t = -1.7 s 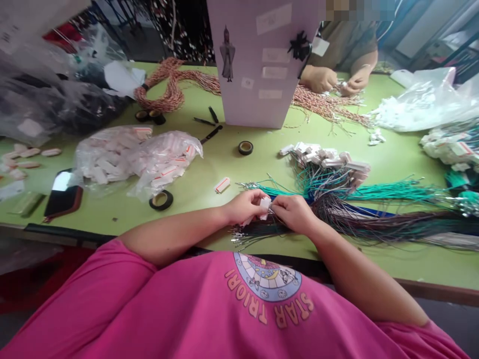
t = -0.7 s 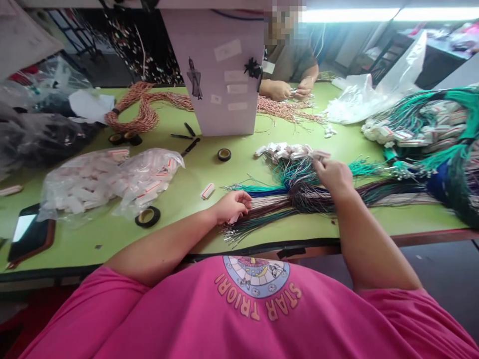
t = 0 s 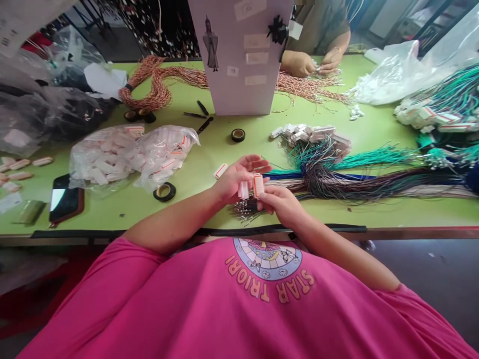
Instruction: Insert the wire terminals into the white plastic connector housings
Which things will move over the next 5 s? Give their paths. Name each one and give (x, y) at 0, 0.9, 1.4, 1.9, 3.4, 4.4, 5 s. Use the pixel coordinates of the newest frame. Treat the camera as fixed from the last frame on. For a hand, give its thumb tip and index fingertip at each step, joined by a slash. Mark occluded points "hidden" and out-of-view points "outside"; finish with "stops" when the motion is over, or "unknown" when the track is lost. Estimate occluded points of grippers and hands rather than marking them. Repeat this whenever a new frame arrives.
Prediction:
white connector housing: (259, 186) (248, 180) (248, 186) (246, 184) (251, 189) stops
white connector housing: (243, 189) (233, 194) (231, 201) (230, 200) hidden hidden hidden
left hand: (255, 179)/(258, 160) (250, 173)/(253, 170) (249, 187)/(253, 175) (248, 186)/(251, 175) (254, 197)/(255, 182) (252, 197)/(256, 183) (255, 195)/(257, 179)
right hand: (259, 194)/(260, 204) (279, 206)/(281, 212) (285, 202)/(283, 208) (290, 203)/(287, 205) (263, 189)/(263, 195) (269, 191)/(266, 195) (265, 190)/(267, 197)

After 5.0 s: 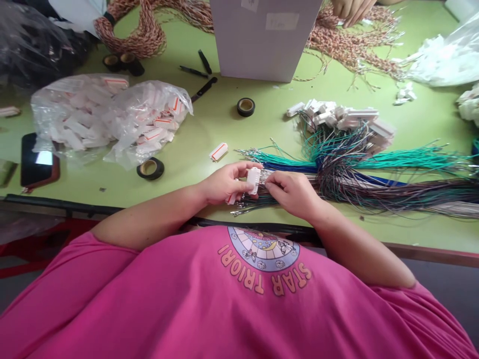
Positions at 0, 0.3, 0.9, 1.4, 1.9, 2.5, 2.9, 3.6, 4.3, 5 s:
white connector housing: (254, 181) (257, 183) (258, 179) (252, 188) (261, 179) (265, 169) (267, 174) (264, 183) (266, 177) (267, 169)
left hand: (256, 188)/(261, 168) (260, 191)/(262, 172) (259, 186)/(262, 169) (252, 195)/(259, 180) (262, 185)/(271, 168) (268, 175)/(272, 159) (268, 181)/(272, 164) (265, 190)/(270, 177) (268, 183)/(274, 169) (269, 176)/(274, 160)
right hand: (268, 183)/(269, 192) (264, 184)/(266, 193) (267, 180)/(266, 187) (286, 176)/(283, 180) (285, 171)/(280, 172) (283, 174)/(281, 183) (277, 176)/(276, 184) (288, 169)/(283, 172) (298, 166)/(290, 164) (288, 171)/(283, 177)

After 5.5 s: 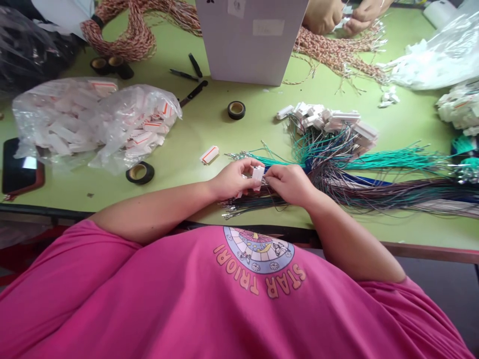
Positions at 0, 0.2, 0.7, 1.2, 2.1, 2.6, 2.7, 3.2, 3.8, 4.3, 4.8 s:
white connector housing: (257, 177) (257, 179) (259, 191) (257, 171) (258, 176) (409, 122) (389, 132) hidden hidden hidden hidden
white connector housing: hidden hidden hidden hidden hidden (240, 191) (238, 191) (231, 171) (233, 168) (237, 172) (241, 173)
left hand: (261, 184)/(262, 169) (259, 186)/(261, 172) (261, 201)/(265, 186) (260, 178)/(265, 163) (263, 179)/(263, 169) (259, 184)/(264, 166) (258, 184)/(263, 166) (244, 162)/(247, 149) (238, 178)/(237, 160) (238, 177)/(243, 157) (241, 177)/(239, 169)
right hand: (268, 177)/(266, 183) (271, 173)/(267, 178) (281, 164)/(276, 165) (275, 172)/(273, 178) (268, 173)/(267, 178) (367, 135)/(356, 144) (369, 136)/(368, 147) (293, 201)/(293, 205) (296, 204)/(300, 209) (258, 207)/(262, 210) (263, 220)/(254, 221)

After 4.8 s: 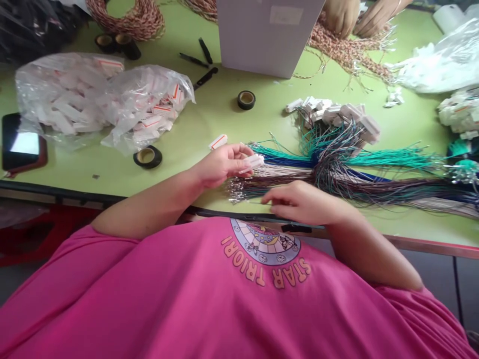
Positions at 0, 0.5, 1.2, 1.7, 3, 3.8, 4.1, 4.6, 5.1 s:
white connector housing: (254, 162) (255, 167) (255, 176) (253, 172) (253, 170) (253, 169) (255, 173) (250, 179) (251, 178)
left hand: (254, 165)/(252, 158) (255, 172)/(264, 155) (260, 185)/(264, 168) (254, 181)/(263, 164) (255, 176)/(263, 158) (257, 177)/(260, 161) (258, 180)/(261, 166) (253, 185)/(258, 174) (256, 184)/(260, 172)
right hand: (273, 208)/(263, 209) (269, 175)/(265, 181) (262, 181)/(261, 192) (296, 182)/(293, 188) (264, 175)/(259, 175) (266, 177)/(265, 183) (267, 175)/(265, 181) (284, 171)/(282, 174) (284, 170)/(282, 173)

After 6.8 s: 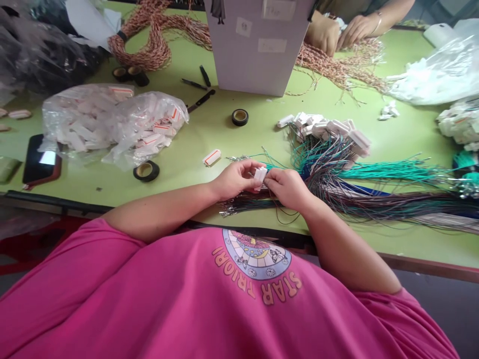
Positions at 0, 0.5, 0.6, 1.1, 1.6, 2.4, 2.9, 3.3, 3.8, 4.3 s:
white connector housing: (260, 177) (254, 188) (254, 188) (255, 186) (259, 175) (259, 178) (260, 195) (257, 184) (257, 178) (257, 179)
left hand: (266, 184)/(264, 168) (258, 195)/(260, 182) (258, 194)/(260, 181) (258, 190)/(261, 178) (260, 180)/(264, 166) (263, 183)/(265, 170) (263, 206)/(267, 192) (261, 189)/(265, 177) (259, 181)/(263, 168) (260, 182)/(262, 171)
right hand: (265, 179)/(266, 187) (280, 173)/(279, 178) (282, 173)/(279, 177) (293, 171)/(283, 171) (277, 176)/(273, 182) (268, 182)/(268, 186) (268, 170)/(265, 174) (273, 177)/(272, 176) (274, 175)/(270, 180) (268, 178)/(269, 184)

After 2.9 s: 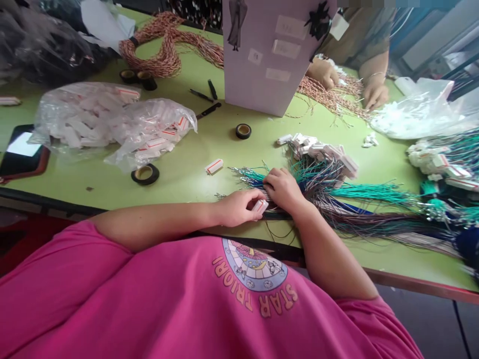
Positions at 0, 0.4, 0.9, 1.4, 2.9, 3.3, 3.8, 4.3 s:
white connector housing: (260, 206) (257, 196) (257, 190) (257, 191) hidden hidden hidden hidden
clear plastic bag of connector housings: (153, 131) (153, 131) (153, 131) (153, 131) (151, 123) (158, 132) (159, 137) (169, 131)
left hand: (262, 218)/(266, 204) (261, 202)/(265, 190) (259, 193)/(263, 181) (260, 194)/(262, 184) (160, 145)/(152, 124) (188, 166)/(192, 165) (119, 94)/(120, 83) (147, 103)/(146, 111)
right hand: (267, 183)/(264, 186) (273, 190)/(272, 189) (273, 189)/(269, 193) (267, 191)/(267, 197) (298, 180)/(307, 193) (290, 188)/(301, 199) (290, 192)/(299, 204) (284, 194)/(293, 205)

